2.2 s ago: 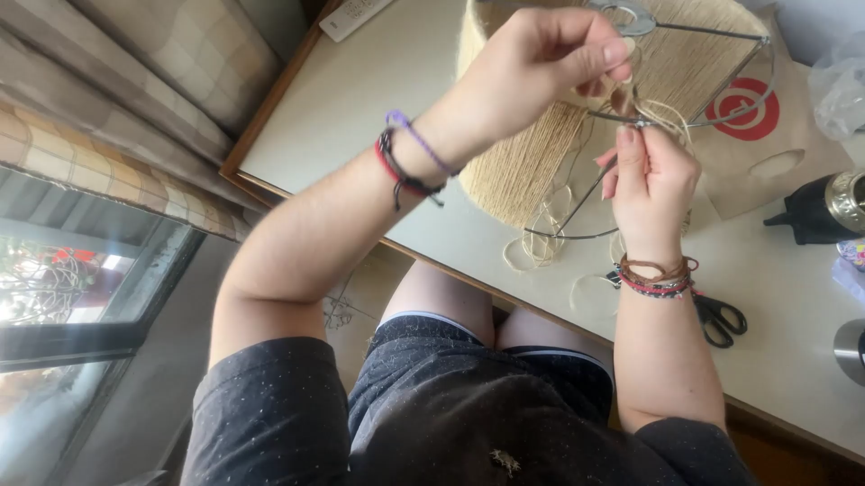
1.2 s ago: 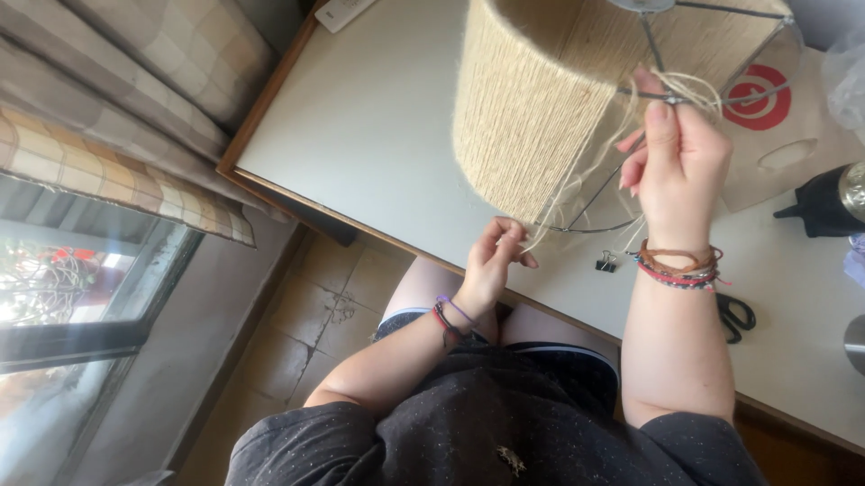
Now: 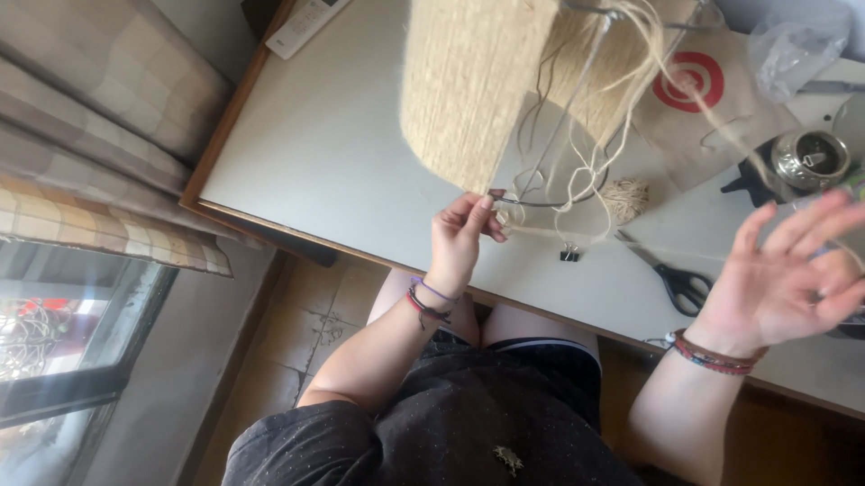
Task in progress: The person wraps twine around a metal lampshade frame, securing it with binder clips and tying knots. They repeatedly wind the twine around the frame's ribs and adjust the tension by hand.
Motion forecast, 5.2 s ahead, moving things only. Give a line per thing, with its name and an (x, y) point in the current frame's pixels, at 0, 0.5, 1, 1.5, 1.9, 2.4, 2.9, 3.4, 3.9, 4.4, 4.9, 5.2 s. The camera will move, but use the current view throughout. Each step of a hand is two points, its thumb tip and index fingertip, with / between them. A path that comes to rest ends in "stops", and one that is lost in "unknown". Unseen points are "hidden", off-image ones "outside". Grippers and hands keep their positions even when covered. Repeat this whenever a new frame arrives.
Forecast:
twine-wrapped metal lampshade frame: (534, 68) (546, 69) (551, 71) (558, 79) (535, 83) (545, 88) (567, 77) (572, 81) (556, 77) (568, 88) (547, 92) (547, 99)
left hand: (489, 201)/(497, 215) (499, 199)/(510, 200) (499, 201)/(511, 199) (512, 209)/(522, 208) (514, 221)/(519, 228) (510, 218)/(504, 225) (465, 169)/(456, 166) (561, 126)/(550, 126) (573, 115)/(567, 135) (588, 33)/(582, 64) (534, 248)/(560, 224) (528, 255)/(547, 236)
right hand: outside/(814, 312) (644, 192)/(664, 176) (585, 244)/(584, 254) (607, 242)/(617, 223) (533, 195)/(535, 180) (539, 216)/(520, 206) (546, 225)/(535, 178) (584, 140)/(556, 132) (595, 125)/(561, 139) (606, 105)/(589, 131) (590, 113)/(578, 121) (592, 136)/(569, 147)

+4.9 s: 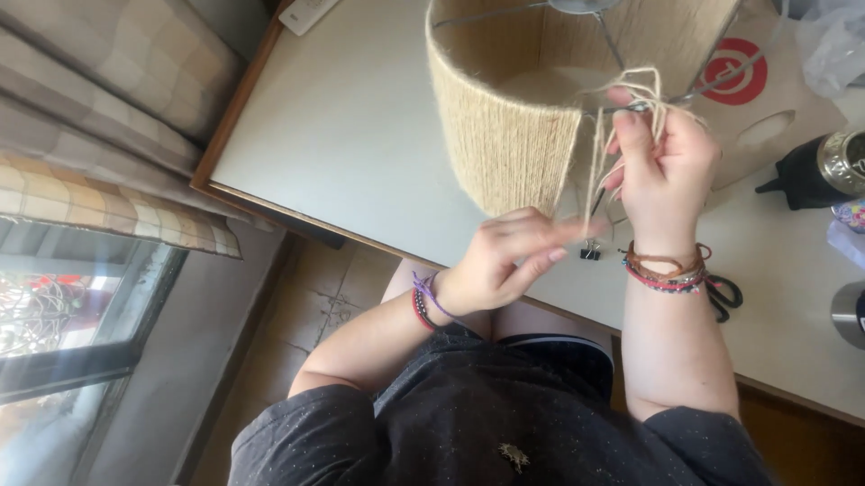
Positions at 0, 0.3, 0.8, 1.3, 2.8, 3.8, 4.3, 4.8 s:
twine-wrapped metal lampshade frame: (581, 84) (580, 92) (574, 85) (560, 71) (552, 68) (561, 93) stops
ball of beige twine: (677, 195) (677, 195) (677, 195) (677, 195) (680, 199) (520, 164) (520, 136) (535, 111)
black binder clip: (589, 252) (589, 252) (589, 252) (585, 244) (514, 184) stops
left hand: (559, 252)/(588, 229) (550, 256)/(571, 237) (544, 225)/(553, 223) (549, 216)/(551, 211) (528, 197)/(533, 203) (521, 243)/(524, 240) (440, 232)/(443, 223) (531, 140)/(562, 78)
right hand: (627, 108)/(613, 116) (626, 133)/(599, 143) (609, 162)/(597, 135) (590, 250)/(598, 245) (650, 217)/(709, 192) (492, 157)/(506, 151) (526, 106)/(519, 113) (523, 111)/(507, 86)

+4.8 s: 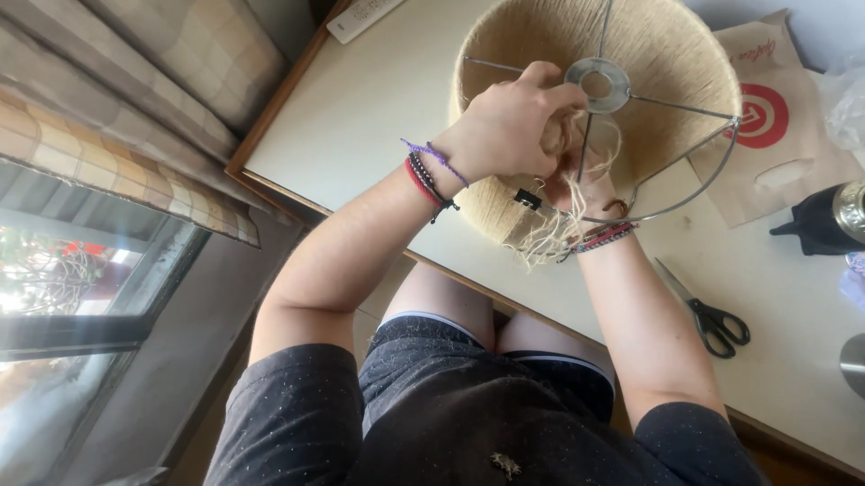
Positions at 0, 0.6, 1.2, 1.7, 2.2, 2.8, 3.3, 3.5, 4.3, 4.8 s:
twine-wrapped metal lampshade frame: (588, 119) (588, 119) (588, 119) (582, 133) (562, 108) (562, 92) (566, 107) (567, 115) (568, 128) (568, 128)
ball of beige twine: (557, 132) (661, 418) (577, 345) (730, 337) (590, 314) (542, 179) (527, 149) (527, 149) (542, 114) (614, 332)
left hand: (550, 160)/(585, 106) (627, 415)/(655, 418) (559, 310)/(581, 299) (558, 246)/(552, 248) (538, 148)/(522, 169) (534, 116)/(520, 132) (523, 207)/(512, 212) (524, 223)/(517, 226) (550, 174)/(545, 95) (598, 384)/(652, 300)
right hand: (546, 131)/(532, 107) (697, 310)/(609, 267) (556, 343)/(577, 299) (768, 360)/(755, 307) (573, 318)/(580, 291) (529, 176)/(542, 157) (561, 311)/(544, 283) (586, 231)/(594, 197) (528, 148)/(531, 117) (597, 251)/(573, 228)

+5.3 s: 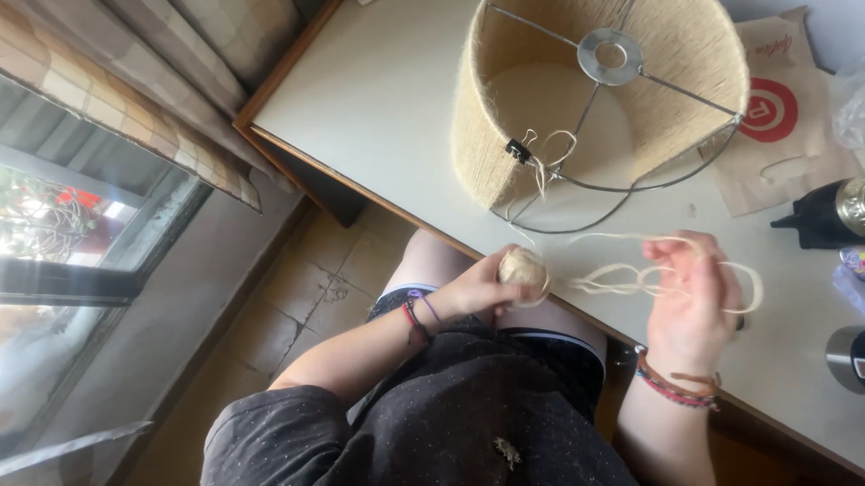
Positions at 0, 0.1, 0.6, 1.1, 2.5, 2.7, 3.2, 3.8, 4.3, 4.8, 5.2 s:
twine-wrapped metal lampshade frame: (592, 97) (592, 97) (588, 101) (607, 69) (595, 99) stops
ball of beige twine: (523, 273) (541, 253) (565, 280) (559, 136) (610, 56) (673, 249) (610, 311) (629, 327) (675, 259) (679, 235) (669, 231)
left hand: (535, 294)/(538, 263) (552, 259)/(542, 233) (537, 207)/(528, 206) (587, 145)/(570, 154) (608, 85)/outside (711, 253)/(754, 212) (554, 247)/(577, 216) (554, 303)/(570, 307) (529, 335)/(535, 319) (520, 229)/(515, 192) (535, 202)/(540, 182)
right hand: (702, 257)/(671, 263) (591, 281)/(618, 253) (548, 283)/(566, 248) (555, 150)/(563, 126) (587, 159)/(593, 139) (611, 244)/(619, 218) (586, 333)/(603, 287) (643, 357)/(596, 308) (655, 266)/(695, 252) (659, 246)/(686, 215) (711, 211)/(741, 225)

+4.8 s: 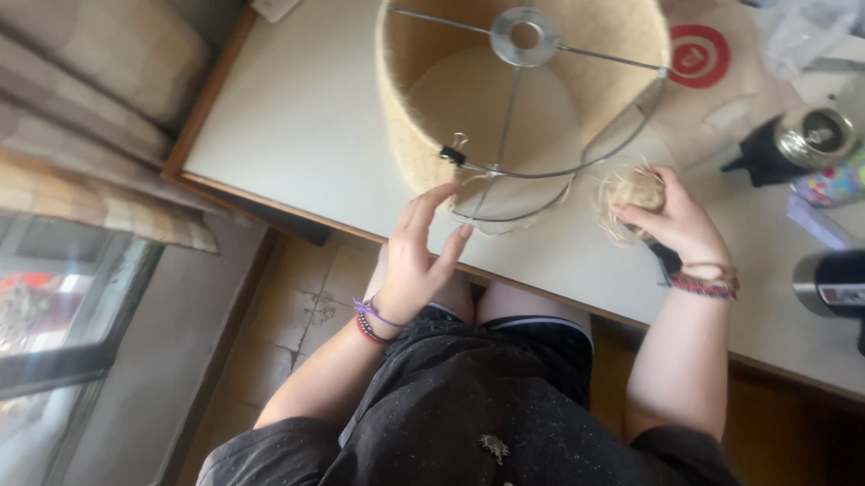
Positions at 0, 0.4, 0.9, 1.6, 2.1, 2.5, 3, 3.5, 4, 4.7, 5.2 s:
twine-wrapped metal lampshade frame: (514, 89) (514, 89) (514, 89) (514, 89) (514, 89) (514, 89) (514, 89) (514, 89) (514, 89) (514, 89) (519, 69)
ball of beige twine: (635, 194) (627, 190) (625, 187) (698, 177) (695, 181) (656, 174) stops
black binder clip: (453, 155) (453, 155) (453, 155) (453, 155) (453, 155) (453, 155) (453, 155) (454, 155) (460, 148) (585, 189) (580, 184)
left hand: (466, 226)/(454, 189) (477, 194)/(480, 172) (485, 250)/(489, 244) (541, 227)/(553, 227) (447, 250)/(461, 252) (518, 248)/(527, 229) (458, 214)/(466, 195) (483, 172)/(496, 175) (489, 178)/(495, 178) (470, 168)/(478, 175) (463, 161)/(472, 165)
right hand: (617, 209)/(638, 172) (663, 163)/(696, 170) (612, 205)/(637, 162) (706, 174)/(704, 167) (724, 163)/(704, 175) (628, 234)/(656, 205) (642, 201)/(643, 189) (448, 159)/(468, 137) (473, 144)/(489, 136) (594, 180)/(608, 188) (486, 187)/(487, 191)

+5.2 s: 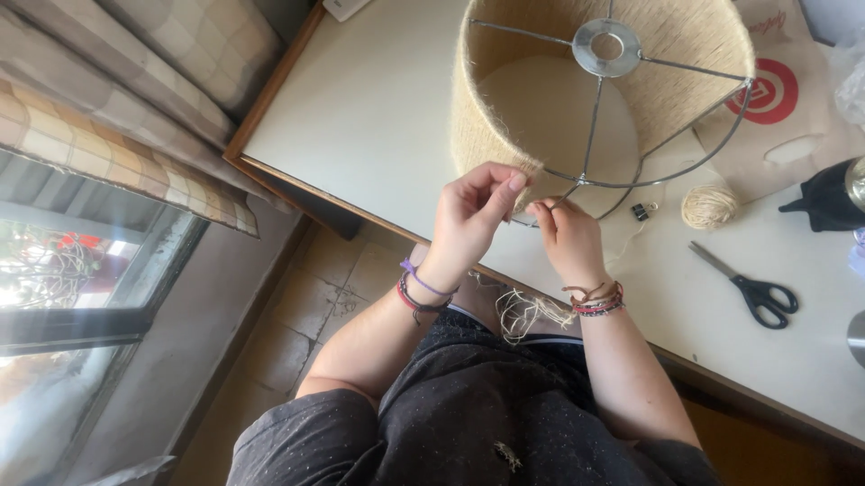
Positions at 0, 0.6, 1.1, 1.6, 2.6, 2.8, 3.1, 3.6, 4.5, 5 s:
twine-wrapped metal lampshade frame: (592, 92) (600, 96) (618, 110) (616, 103) (618, 93) (624, 93) (615, 90) (612, 93) (620, 90) (619, 81)
left hand: (525, 176)/(533, 181) (532, 237)/(533, 246) (533, 246)/(532, 267) (499, 260)/(484, 242) (632, 118)/(593, 155) (664, 85)/(641, 107) (668, 86)/(648, 120) (520, 228)/(530, 240) (545, 231)/(545, 253) (544, 219)/(556, 227)
right hand: (534, 203)/(533, 207) (577, 188)/(559, 221) (569, 231)/(557, 239) (568, 235)/(550, 228) (644, 128)/(620, 79) (647, 127)/(626, 103) (651, 119)/(632, 159) (672, 110)/(635, 128) (685, 99)/(696, 90) (703, 274)/(692, 271)

